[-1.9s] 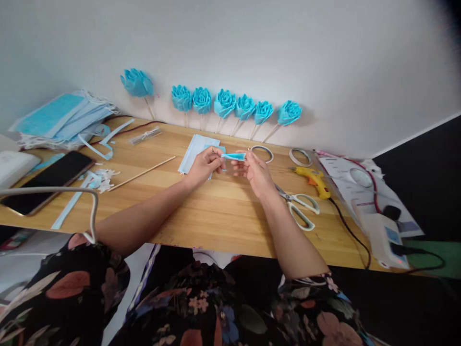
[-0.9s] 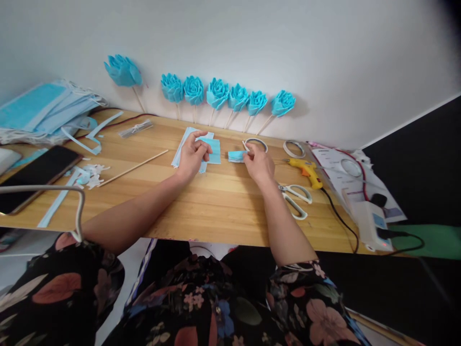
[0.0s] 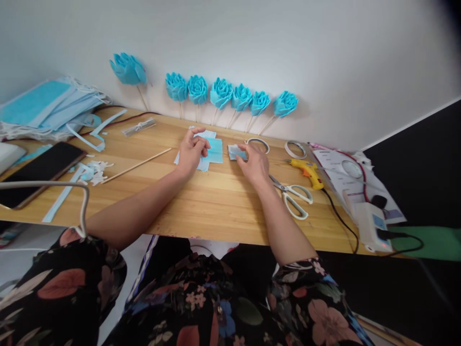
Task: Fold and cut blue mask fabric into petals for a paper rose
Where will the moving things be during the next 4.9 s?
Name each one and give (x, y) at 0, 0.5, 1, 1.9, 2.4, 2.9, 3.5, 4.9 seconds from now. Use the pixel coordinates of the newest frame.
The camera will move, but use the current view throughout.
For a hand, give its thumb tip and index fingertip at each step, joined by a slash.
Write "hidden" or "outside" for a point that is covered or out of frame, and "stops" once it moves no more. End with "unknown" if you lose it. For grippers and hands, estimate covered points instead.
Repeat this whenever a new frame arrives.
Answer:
small blue mask fabric piece: (214, 150) (214, 151) (210, 145) (210, 145) (210, 145) (213, 150) (210, 149) (234, 160)
small whitish mask fabric piece: (237, 152) (234, 151) (231, 163) (229, 158) (228, 158) (239, 160) (233, 169) (233, 169)
flat pale blue trimmed mask: (194, 149) (194, 149) (194, 149) (194, 149) (194, 149) (194, 149) (197, 151) (173, 158)
left hand: (205, 139)/(204, 132) (206, 142)/(208, 135) (223, 140)/(229, 147) (231, 152)/(218, 158) (231, 153)/(218, 157) (208, 135)/(207, 142) (199, 139)/(200, 143) (231, 157)/(232, 141)
right hand: (239, 156)/(237, 147) (239, 153)/(234, 151) (229, 157)/(234, 159) (236, 152)/(236, 147) (236, 151)/(236, 147) (245, 151)/(243, 148) (216, 160)/(216, 160) (247, 165)/(241, 165)

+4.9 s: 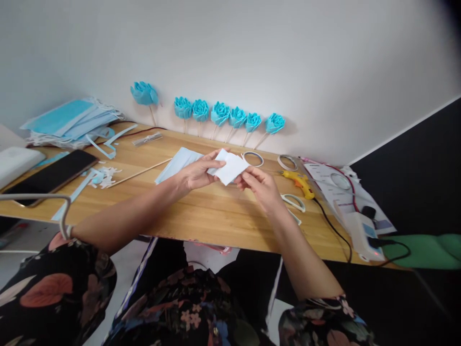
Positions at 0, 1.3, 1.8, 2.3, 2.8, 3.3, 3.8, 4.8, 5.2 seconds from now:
small blue mask fabric piece: (230, 166) (218, 172) (220, 170) (221, 171) (223, 170) (221, 163) (218, 162) (220, 168) (220, 166)
left hand: (228, 164)/(229, 152) (220, 168)/(223, 157) (222, 163)/(225, 165) (222, 168)/(219, 172) (223, 168)/(220, 172) (218, 159)/(217, 164) (217, 158)/(216, 163) (218, 163)/(218, 168) (220, 160)/(214, 165)
right hand: (241, 172)/(237, 172) (225, 167)/(226, 169) (227, 167)/(228, 158) (225, 167)/(225, 159) (220, 172)/(223, 161) (228, 169)/(229, 154) (227, 169)/(227, 156) (220, 177)/(219, 178) (223, 170)/(225, 169)

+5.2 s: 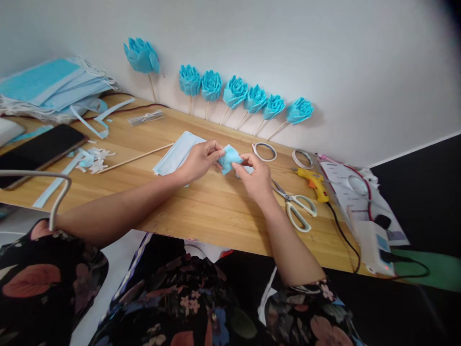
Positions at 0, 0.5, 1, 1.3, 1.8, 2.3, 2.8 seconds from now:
small blue mask fabric piece: (230, 160) (231, 160) (230, 169) (228, 172) (230, 161) stops
left hand: (230, 152)/(223, 157) (232, 156)/(226, 159) (233, 166)/(230, 168) (234, 168)/(226, 173) (231, 156)/(221, 162) (232, 156)/(226, 158) (235, 161)/(227, 163)
right hand: (232, 163)/(234, 162) (234, 161)/(236, 145) (236, 160)/(235, 164) (233, 162)/(233, 165) (237, 162)/(236, 149) (239, 162)/(235, 147) (231, 163)/(234, 165)

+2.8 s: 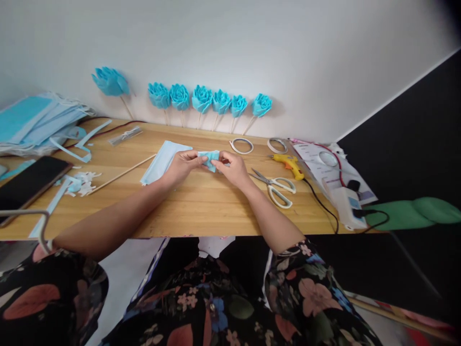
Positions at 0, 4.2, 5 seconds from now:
small blue mask fabric piece: (209, 160) (224, 145) (224, 143)
left hand: (211, 158)/(207, 162) (195, 245)/(200, 239) (226, 141)/(223, 142)
right hand: (211, 161)/(214, 163) (228, 144)/(229, 143) (230, 142)/(229, 147)

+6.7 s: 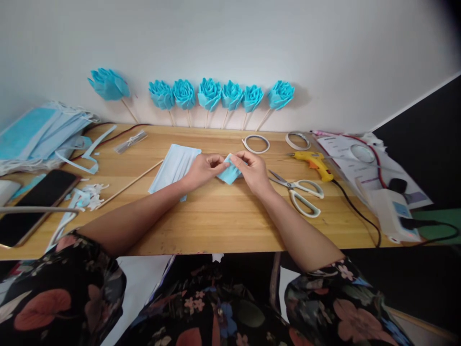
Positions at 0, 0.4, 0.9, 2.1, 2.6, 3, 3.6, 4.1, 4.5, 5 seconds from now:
small blue mask fabric piece: (230, 169) (232, 170) (230, 171) (230, 168) (230, 166) (230, 165) (229, 168) (226, 158) (225, 159) (226, 162)
left hand: (232, 165)/(221, 171) (232, 166)/(224, 174) (232, 165)/(226, 169) (230, 161)/(225, 164) (231, 164)/(225, 168) (230, 163)/(224, 170) (229, 162)/(226, 164) (223, 153)/(217, 156) (227, 156)/(222, 156) (230, 159)/(224, 163)
right hand: (230, 157)/(230, 161) (233, 155)/(234, 163) (229, 159)/(230, 162) (229, 159)/(231, 161) (233, 156)/(233, 160) (232, 156)/(234, 161) (229, 160)/(231, 162) (232, 162)/(232, 156) (231, 162)/(231, 157) (232, 158)/(231, 148)

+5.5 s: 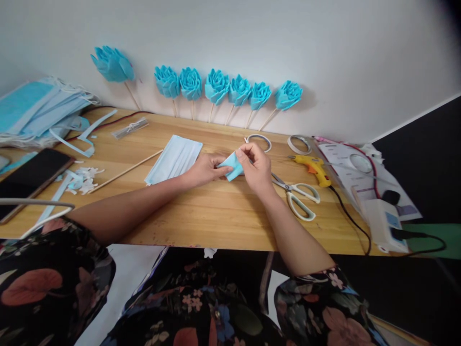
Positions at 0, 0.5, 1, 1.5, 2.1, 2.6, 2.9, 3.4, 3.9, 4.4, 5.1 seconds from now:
small blue mask fabric piece: (232, 166) (231, 169) (230, 154) (226, 150) (229, 162) (231, 165) (226, 157) (220, 148) (213, 139) stops
white-handled scissors: (295, 194) (295, 194) (295, 194) (295, 194) (295, 194) (295, 194) (295, 194) (293, 195) (263, 195) (248, 193) (236, 180)
left hand: (235, 170)/(228, 174) (235, 162)/(230, 166) (227, 150)/(219, 157) (224, 144)/(217, 150) (232, 156)/(225, 160) (234, 162)/(228, 165) (230, 154)/(226, 157) (223, 145)/(222, 146) (216, 136)/(216, 138) stops
right hand: (236, 151)/(238, 156) (233, 154)/(233, 158) (228, 159)/(231, 144) (227, 160)/(233, 161) (229, 154)/(230, 154) (246, 143)/(244, 148) (287, 179)/(285, 178) (290, 197)/(291, 184) (267, 187)/(240, 187) (250, 183)/(229, 186) (237, 171)/(220, 175)

